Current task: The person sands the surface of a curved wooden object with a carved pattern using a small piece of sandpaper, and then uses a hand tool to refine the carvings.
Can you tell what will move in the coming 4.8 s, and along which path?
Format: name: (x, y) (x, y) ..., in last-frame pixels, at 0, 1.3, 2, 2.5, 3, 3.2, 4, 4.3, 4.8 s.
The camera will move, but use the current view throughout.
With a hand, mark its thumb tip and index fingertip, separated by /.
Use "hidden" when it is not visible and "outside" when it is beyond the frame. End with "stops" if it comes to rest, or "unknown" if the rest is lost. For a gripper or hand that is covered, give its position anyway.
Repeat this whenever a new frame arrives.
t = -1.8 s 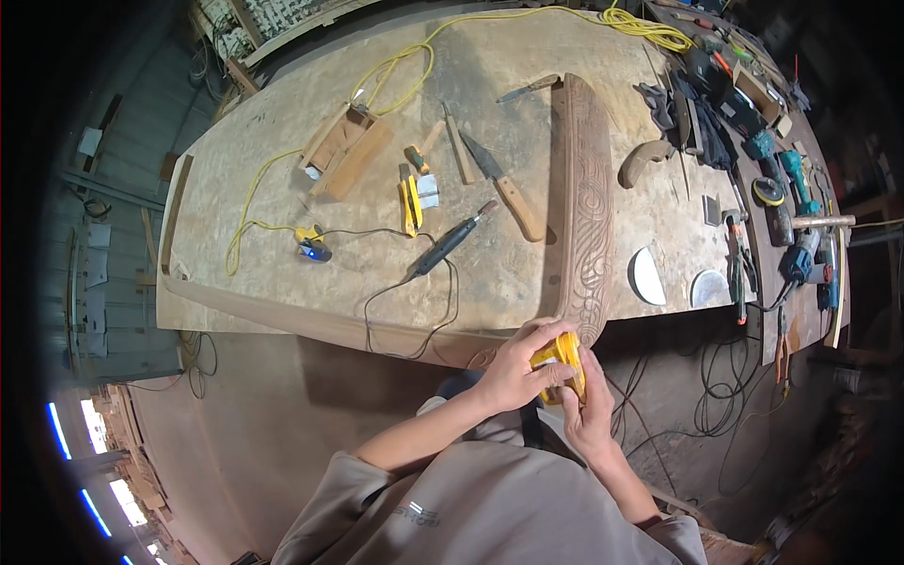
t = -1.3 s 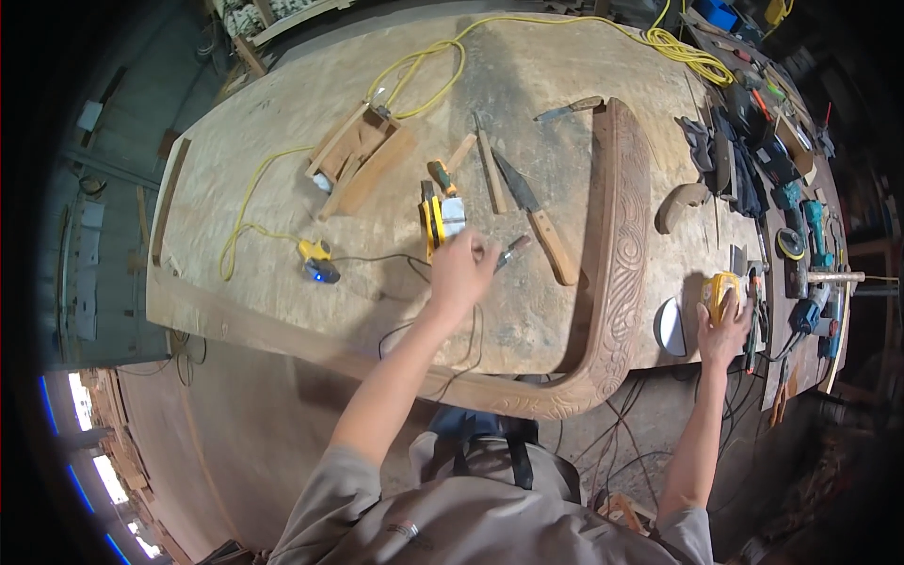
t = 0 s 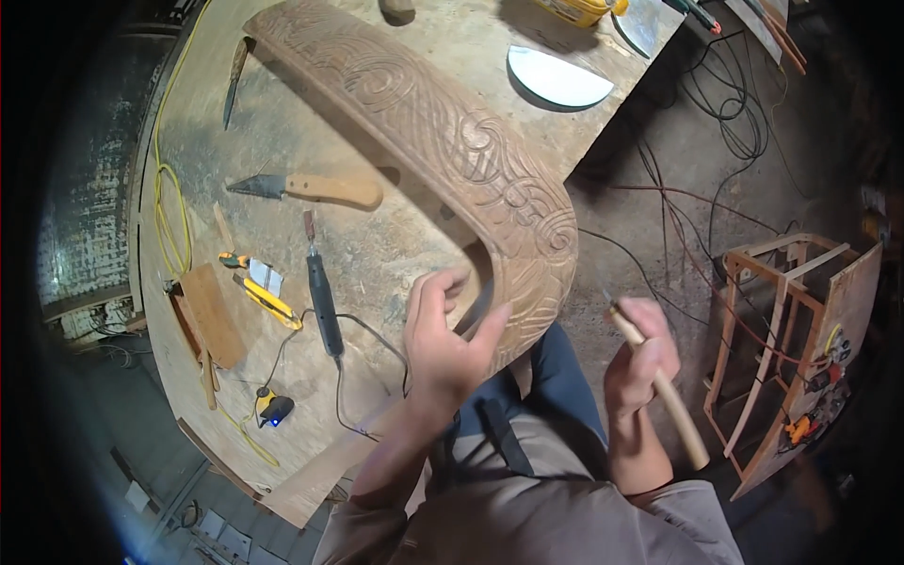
long wooden-handled carving chisel: (655, 376) (600, 366) (609, 357) (599, 351) (619, 366) (620, 371) (500, 367) stops
left hand: (488, 307)/(467, 281) (516, 315)/(532, 275) (525, 313)/(535, 275) (514, 314)/(530, 274) (510, 312)/(537, 272) (512, 311)/(505, 267) (502, 328)/(516, 294) (502, 325)/(515, 293) (493, 327)/(512, 298)
right hand: (654, 347)/(627, 293) (551, 316)/(558, 296) (556, 308)/(560, 298) (556, 309)/(555, 300) (564, 308)/(571, 299) (574, 310)/(580, 300) (481, 348)/(497, 341) (484, 340)/(499, 334) (479, 353)/(493, 339)

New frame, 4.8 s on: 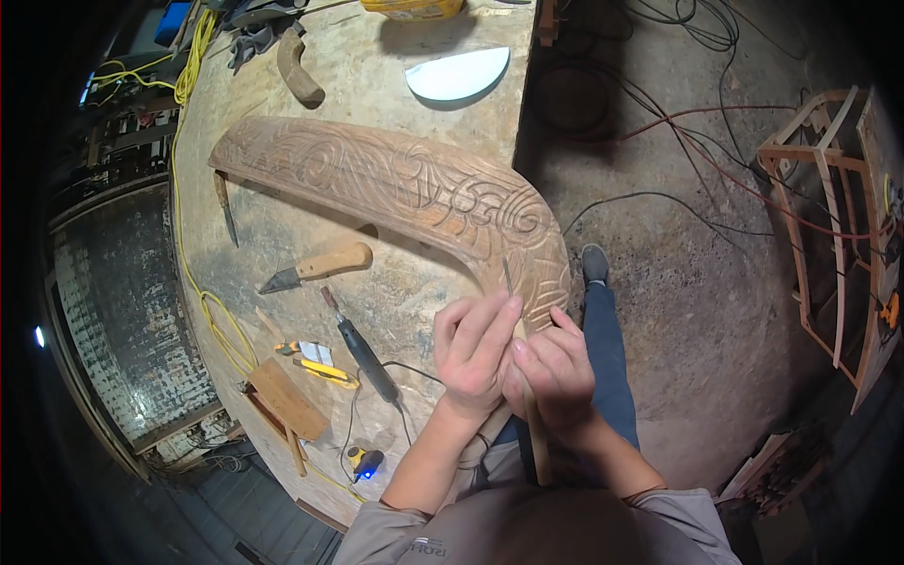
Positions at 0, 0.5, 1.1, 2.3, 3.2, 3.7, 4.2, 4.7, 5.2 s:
long wooden-handled carving chisel: (524, 370) (526, 372) (562, 356) (669, 346) (749, 279) (701, 242) (338, 307) (256, 218) (270, 227)
folded white half-round sandpaper: (458, 76) (458, 76) (458, 76) (458, 76) (458, 76) (458, 76) (458, 76) (438, 75) (590, 273)
curved carved wooden piece: (434, 188) (434, 187) (433, 187) (434, 192) (420, 216) (423, 195) (423, 195) (423, 195) (438, 207)
left hand: (514, 331)/(516, 298) (512, 331)/(516, 299) (525, 311)/(537, 283) (542, 303)/(524, 258) (521, 245)/(425, 267) (726, 328)/(696, 304) (375, 323)/(333, 310) (284, 238)/(257, 226) (487, 290)/(427, 260)
right hand: (510, 360)/(513, 343) (510, 358)/(511, 343) (548, 347)/(552, 317) (646, 314)/(653, 298) (721, 272)/(724, 259) (700, 270)/(689, 235) (509, 124)/(490, 84) (460, 91)/(439, 66) (580, 240)/(576, 235)

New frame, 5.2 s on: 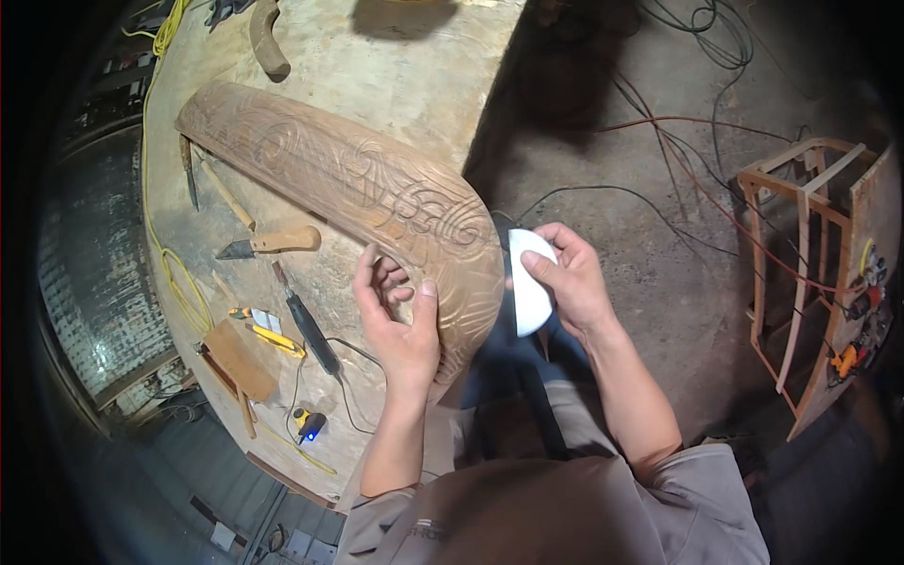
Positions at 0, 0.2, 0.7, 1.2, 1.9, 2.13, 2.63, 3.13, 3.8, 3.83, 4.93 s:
folded white half-round sandpaper: (530, 282) (517, 283) (502, 290) (498, 271) (499, 274) (503, 276) (521, 223) (518, 236) (507, 224) (505, 225) (496, 214)
curved carved wooden piece: (393, 189) (386, 188) (378, 197) (379, 193) (376, 190) (384, 183) (394, 167) (406, 160) (403, 156) (402, 158) (386, 150)
left hand: (428, 283)/(374, 246) (419, 274)/(373, 250) (409, 275)/(383, 254) (411, 271)/(384, 248) (422, 269)/(384, 249) (422, 265)/(387, 245) (439, 258)/(399, 237) (446, 263)/(402, 249) (418, 263)/(394, 275) stops
right hand: (526, 248)/(524, 240) (499, 240)/(497, 240) (482, 250)/(483, 258) (480, 226)/(483, 236) (483, 228)/(486, 241) (486, 218)/(490, 231) (515, 182)/(516, 193) (514, 233)/(526, 230) (492, 224)/(497, 223) (490, 224)/(495, 223) (478, 230)/(493, 214)

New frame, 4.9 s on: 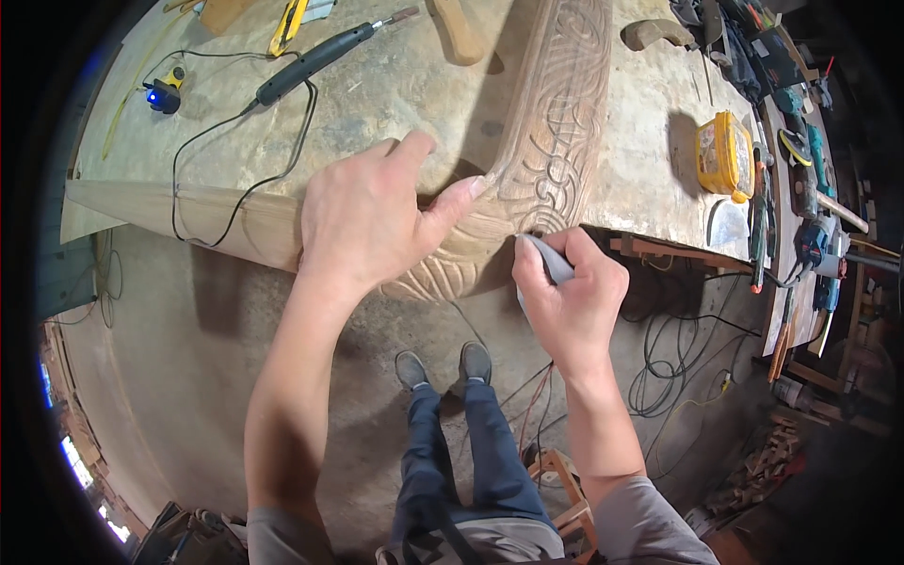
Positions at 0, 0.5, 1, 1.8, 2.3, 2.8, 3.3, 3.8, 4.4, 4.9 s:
folded white half-round sandpaper: (547, 263) (538, 281) (538, 281) (555, 280) (542, 272) (542, 255) (527, 275) (520, 293) (529, 302) (493, 301)
left hand: (467, 186)/(424, 153) (471, 186)/(427, 151) (472, 186)/(425, 151) (471, 183)/(424, 149) (465, 184)/(420, 149) (462, 188)/(421, 152) (469, 196)/(427, 156) (466, 199)/(432, 156) (461, 204)/(426, 164) (438, 209)/(419, 178)
right hand: (521, 249)/(541, 259) (527, 237)/(539, 260) (531, 237)/(543, 266) (540, 267)/(558, 271) (528, 255)/(548, 265) (514, 238)/(532, 248) (523, 233)/(530, 254) (523, 248)/(531, 271) (550, 250)/(549, 269) (509, 253)/(513, 275)

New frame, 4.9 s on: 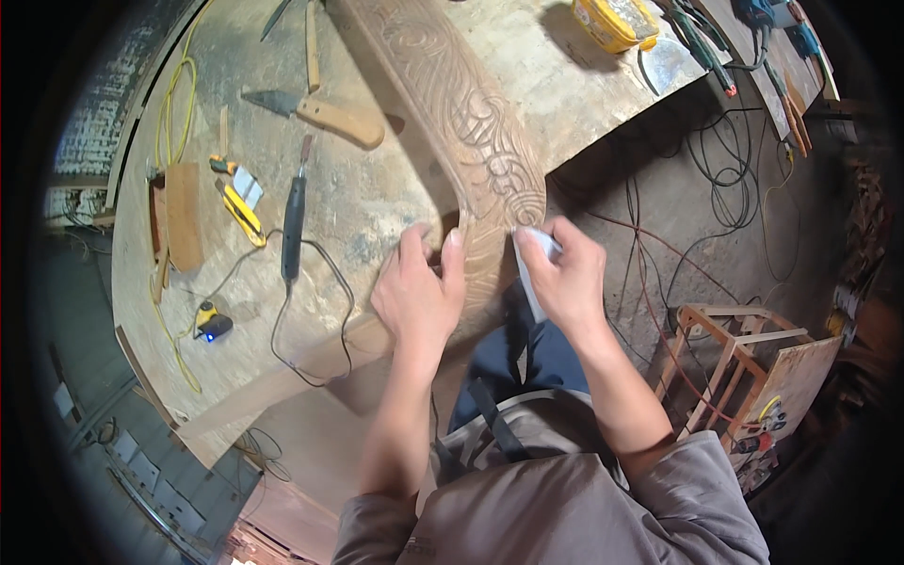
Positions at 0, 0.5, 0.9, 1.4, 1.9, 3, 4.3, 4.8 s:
folded white half-round sandpaper: (533, 268) (496, 296) (488, 298) (484, 296) (482, 322) (430, 347) (482, 297) (480, 303)
left hand: (454, 240)/(426, 229) (454, 287)/(442, 260) (446, 313)/(447, 267) (443, 309)/(447, 264) (428, 346)/(443, 311) (446, 283)/(438, 295) (453, 344)/(454, 301) (456, 351)/(451, 312)
right hand: (518, 232)/(533, 240) (505, 245)/(511, 255) (509, 245)/(516, 263) (511, 244)/(515, 261) (524, 267)/(514, 289) (447, 301)/(448, 311) (513, 247)/(519, 263) (502, 256)/(511, 271)

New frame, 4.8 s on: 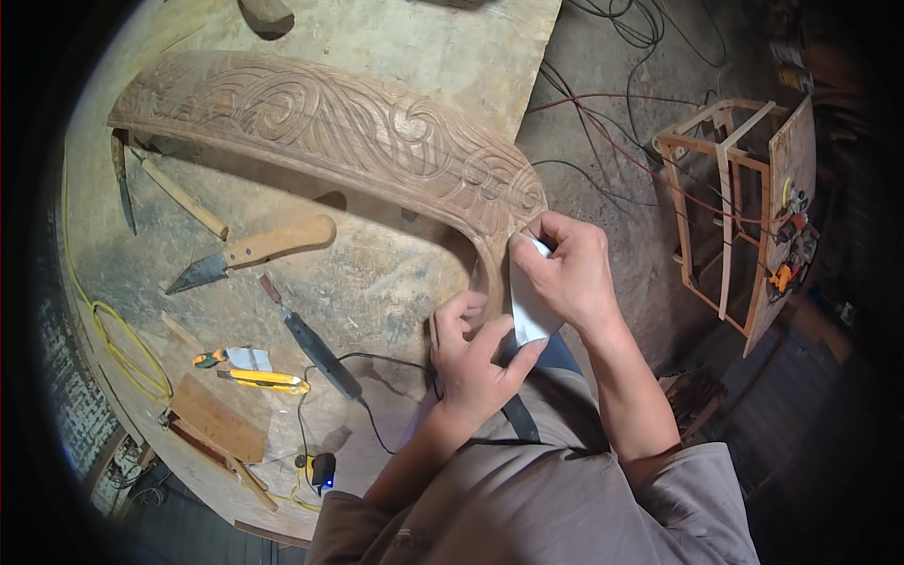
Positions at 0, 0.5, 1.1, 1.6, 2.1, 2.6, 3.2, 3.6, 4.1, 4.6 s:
folded white half-round sandpaper: (530, 294) (527, 278) (541, 288) (547, 293) (554, 290) (557, 289) (564, 289) (561, 273) (556, 290) (509, 263)
left hand: (535, 342)/(510, 317) (533, 327)/(506, 303) (527, 328)/(510, 304) (524, 293)/(511, 289) (530, 279)/(521, 282) (528, 278)/(520, 286) (534, 277)/(523, 283) (534, 265)/(521, 274) (520, 281)/(512, 286) (503, 313)/(481, 296)
right hand: (518, 241)/(532, 246) (520, 217)/(530, 223) (525, 225)/(531, 230) (517, 233)/(528, 238) (525, 224)/(536, 236) (525, 223)/(542, 232) (524, 222)/(539, 230) (525, 211)/(536, 218) (519, 231)/(531, 232) (503, 251)/(519, 255)

